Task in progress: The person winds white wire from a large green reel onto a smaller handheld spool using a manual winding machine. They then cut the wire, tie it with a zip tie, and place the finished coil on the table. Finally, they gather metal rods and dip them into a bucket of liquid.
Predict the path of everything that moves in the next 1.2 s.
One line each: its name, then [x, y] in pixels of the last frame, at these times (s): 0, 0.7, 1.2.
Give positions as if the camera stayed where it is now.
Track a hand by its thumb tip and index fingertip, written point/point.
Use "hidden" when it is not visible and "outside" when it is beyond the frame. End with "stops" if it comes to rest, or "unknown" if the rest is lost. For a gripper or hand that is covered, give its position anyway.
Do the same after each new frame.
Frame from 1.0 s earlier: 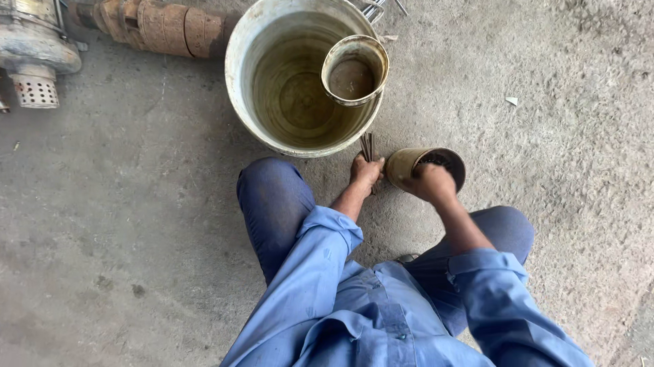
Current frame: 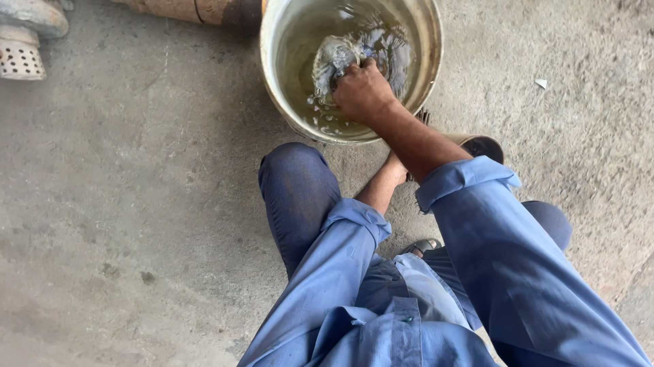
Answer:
small metal can: [338, 65] [526, 108] [481, 167]
left hand: [424, 121]/[431, 122] [438, 130]/[437, 134] [447, 127]/[445, 132]
right hand: [347, 97]/[355, 103] [521, 135]/[527, 131] [495, 200]/[485, 192]

